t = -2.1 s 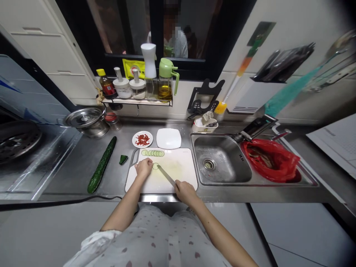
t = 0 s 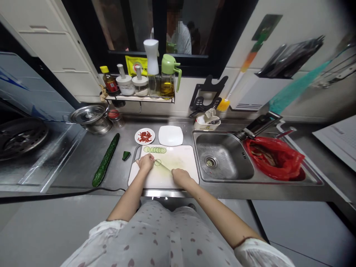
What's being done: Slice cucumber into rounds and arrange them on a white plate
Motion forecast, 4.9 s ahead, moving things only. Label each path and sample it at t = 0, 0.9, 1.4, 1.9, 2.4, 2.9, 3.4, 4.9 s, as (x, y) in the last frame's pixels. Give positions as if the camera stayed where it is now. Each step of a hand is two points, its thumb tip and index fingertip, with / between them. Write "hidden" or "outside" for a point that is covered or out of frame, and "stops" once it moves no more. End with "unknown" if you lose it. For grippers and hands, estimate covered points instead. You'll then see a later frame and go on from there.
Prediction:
kitchen knife with black handle: (169, 170) (169, 169) (179, 169) (182, 169) (182, 170) (182, 170) (183, 171) (173, 177)
round cucumber slice: (157, 162) (158, 162) (159, 162) (149, 156) stops
round cucumber slice: (164, 151) (164, 151) (164, 151) (164, 151) (164, 151) (164, 150) (163, 153) (160, 164)
left hand: (154, 159)/(153, 159) (154, 160)/(153, 159) (156, 160)/(155, 159) (147, 155)/(146, 156) (145, 154)/(143, 153) (162, 150)/(162, 146) (161, 152)/(162, 151) (157, 161)/(155, 160)
right hand: (176, 175)/(173, 174) (178, 172)/(175, 173) (185, 176)/(185, 178) (187, 175)/(187, 178) (186, 176)/(187, 179) (187, 177)/(188, 179) (189, 177)/(189, 180) (181, 184)/(180, 184)

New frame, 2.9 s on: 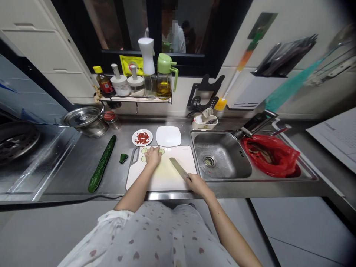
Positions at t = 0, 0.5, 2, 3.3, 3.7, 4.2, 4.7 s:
kitchen knife with black handle: (181, 171) (182, 172) (172, 178) (170, 172) (170, 172) (170, 172) (173, 174)
round cucumber slice: (162, 151) (161, 154) (158, 165) stops
left hand: (160, 152)/(160, 148) (159, 153)/(160, 153) (155, 163)/(154, 161) stops
right hand: (186, 178)/(187, 181) (188, 178)/(188, 181) (180, 186)/(179, 186) (178, 180)/(175, 179) (178, 176)/(175, 176) (178, 174)/(176, 175) (182, 180)/(180, 179)

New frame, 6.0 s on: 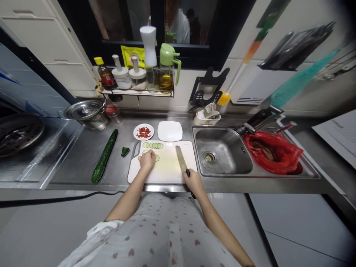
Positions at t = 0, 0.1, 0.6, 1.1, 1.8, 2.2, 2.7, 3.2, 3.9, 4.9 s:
kitchen knife with black handle: (183, 164) (183, 164) (183, 163) (182, 164) (182, 164) (180, 164) (175, 172) (174, 172) (173, 169) (173, 166)
round cucumber slice: (157, 158) (153, 156) (146, 155) hidden hidden (145, 155) stops
round cucumber slice: (160, 146) (160, 146) (160, 146) (160, 146) (161, 149) (161, 157) stops
left hand: (154, 156)/(154, 156) (150, 155)/(151, 154) (142, 154)/(144, 153) (157, 147)/(157, 143) (158, 149)/(159, 148) (157, 156)/(158, 154) stops
right hand: (185, 171)/(186, 174) (185, 171)/(186, 174) (185, 171)/(187, 174) (185, 171)/(187, 173) (185, 171)/(187, 173) (184, 172)/(187, 173) (181, 180)/(183, 181) (181, 180)/(182, 180) (177, 176)/(179, 176) (178, 172)/(179, 172)

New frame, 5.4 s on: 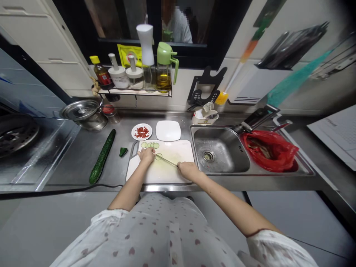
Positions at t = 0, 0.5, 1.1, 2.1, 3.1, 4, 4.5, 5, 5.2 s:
kitchen knife with black handle: (172, 163) (172, 162) (179, 163) stops
round cucumber slice: (159, 156) (159, 156) (159, 156) (160, 156) (144, 158) (143, 157) (142, 157) (142, 157) hidden
round cucumber slice: (156, 145) (156, 145) (156, 145) (156, 145) (156, 145) (157, 145) (160, 154) stops
left hand: (155, 154)/(154, 153) (155, 154)/(154, 153) (155, 154)/(154, 153) (156, 155)/(157, 156) (140, 158)/(140, 155) (155, 146)/(156, 143) (158, 152)/(157, 152) (156, 153)/(158, 152) (156, 158)/(157, 154)
right hand: (181, 167)/(180, 167) (181, 166)/(180, 166) (181, 170)/(184, 173) stops

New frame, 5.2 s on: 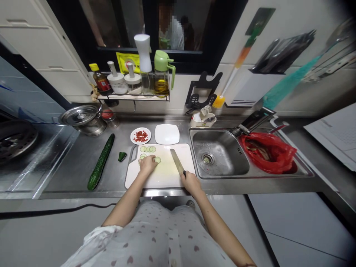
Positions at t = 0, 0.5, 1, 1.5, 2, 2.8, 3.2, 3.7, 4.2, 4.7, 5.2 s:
kitchen knife with black handle: (179, 165) (173, 172) (173, 176) (174, 174) (173, 173) (171, 171) (171, 170) (171, 168) (171, 166) (174, 170) (178, 169)
right hand: (182, 173)/(185, 176) (178, 179)/(181, 181) (177, 183)/(180, 186) (178, 182)/(181, 184) (178, 181)/(181, 182) (176, 178)/(178, 179) (175, 176)/(177, 177) (175, 174)/(178, 174) (177, 172)/(179, 171) (177, 175)/(181, 175) (180, 176)/(183, 180)

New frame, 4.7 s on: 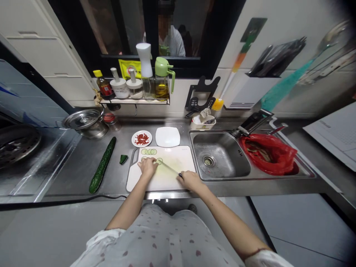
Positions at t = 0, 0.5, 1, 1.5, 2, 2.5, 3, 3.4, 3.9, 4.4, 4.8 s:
round cucumber slice: (160, 161) (160, 160) (160, 161) (148, 167) (143, 168) hidden hidden hidden hidden hidden hidden
round cucumber slice: (154, 152) (154, 152) (154, 152) (154, 152) (154, 152) (154, 152) (155, 153) (157, 160) (159, 162) stops
left hand: (157, 162)/(156, 161) (158, 161)/(157, 159) (158, 161)/(158, 162) (152, 166)/(150, 168) (140, 167)/(139, 166) (152, 154)/(151, 149) (153, 153)/(153, 152) (157, 159)/(160, 161) (160, 162)/(160, 158) stops
right hand: (178, 176)/(182, 177) (181, 178)/(184, 182) (181, 178)/(184, 182) (181, 177)/(184, 181) (181, 177)/(184, 181) (181, 177)/(184, 180) (181, 177)/(184, 180) (181, 177)/(183, 180) (180, 177)/(183, 180) (179, 180)/(182, 183) (179, 181)/(183, 185)

